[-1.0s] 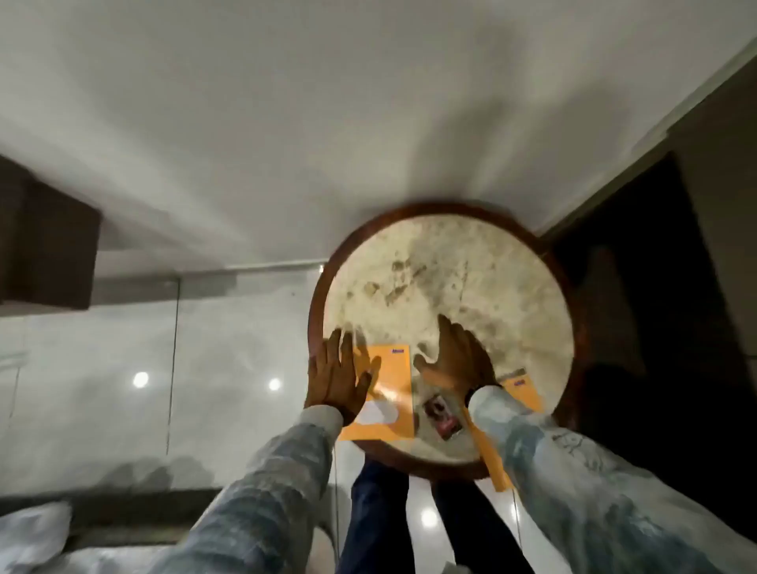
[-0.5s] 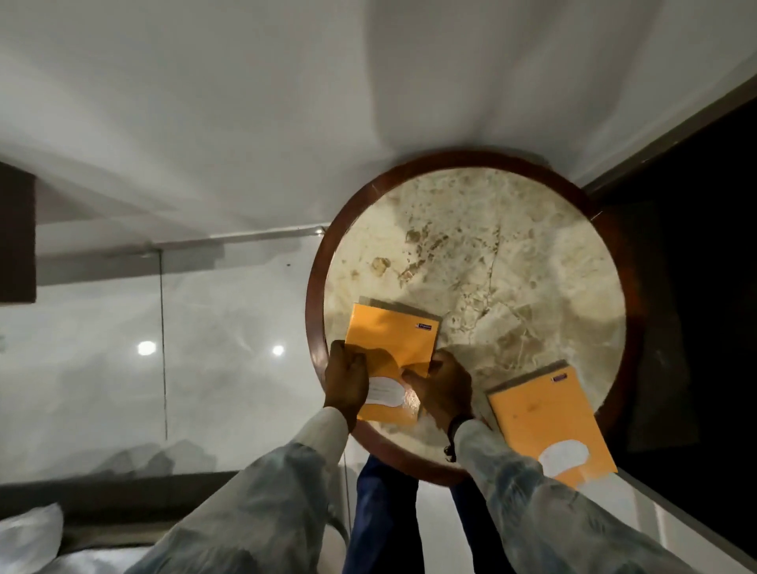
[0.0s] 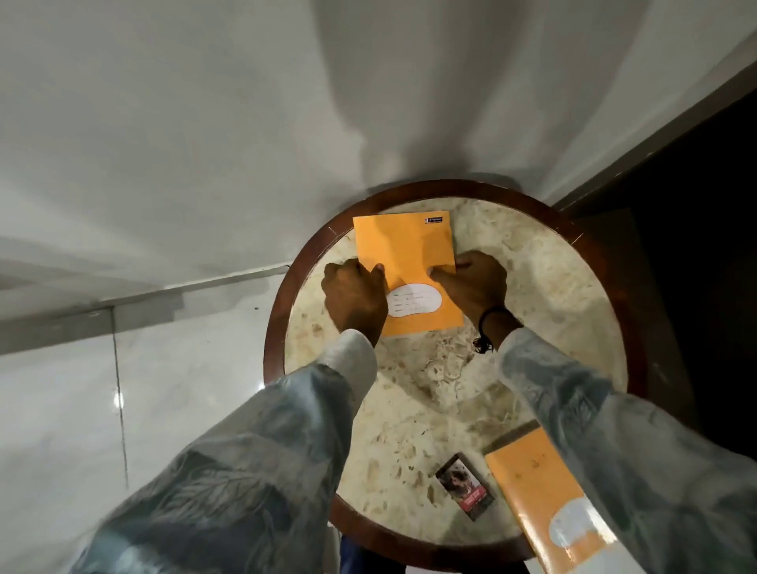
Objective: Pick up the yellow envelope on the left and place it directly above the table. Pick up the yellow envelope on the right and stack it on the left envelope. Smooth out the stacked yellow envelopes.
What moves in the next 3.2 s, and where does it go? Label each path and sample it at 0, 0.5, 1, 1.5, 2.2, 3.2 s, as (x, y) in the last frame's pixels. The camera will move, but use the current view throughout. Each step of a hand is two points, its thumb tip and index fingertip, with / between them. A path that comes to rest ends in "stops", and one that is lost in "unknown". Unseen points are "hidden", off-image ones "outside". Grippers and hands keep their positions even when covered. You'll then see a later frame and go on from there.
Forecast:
yellow envelope with white label: (408, 273) (423, 280) (423, 280) (425, 257) (429, 220) hidden
yellow envelope with white label: (552, 497) (566, 497) (589, 448) (419, 273) (427, 243) (420, 274)
left hand: (376, 262)/(365, 277) (527, 510)/(511, 503) (548, 467)/(530, 451) (393, 286)/(372, 282) (391, 266)/(373, 256) (438, 282)/(406, 239)
right hand: (430, 272)/(448, 281) (588, 499)/(617, 456) (606, 472)/(634, 443) (450, 293)/(470, 278) (454, 241)/(476, 215) (464, 354)/(476, 338)

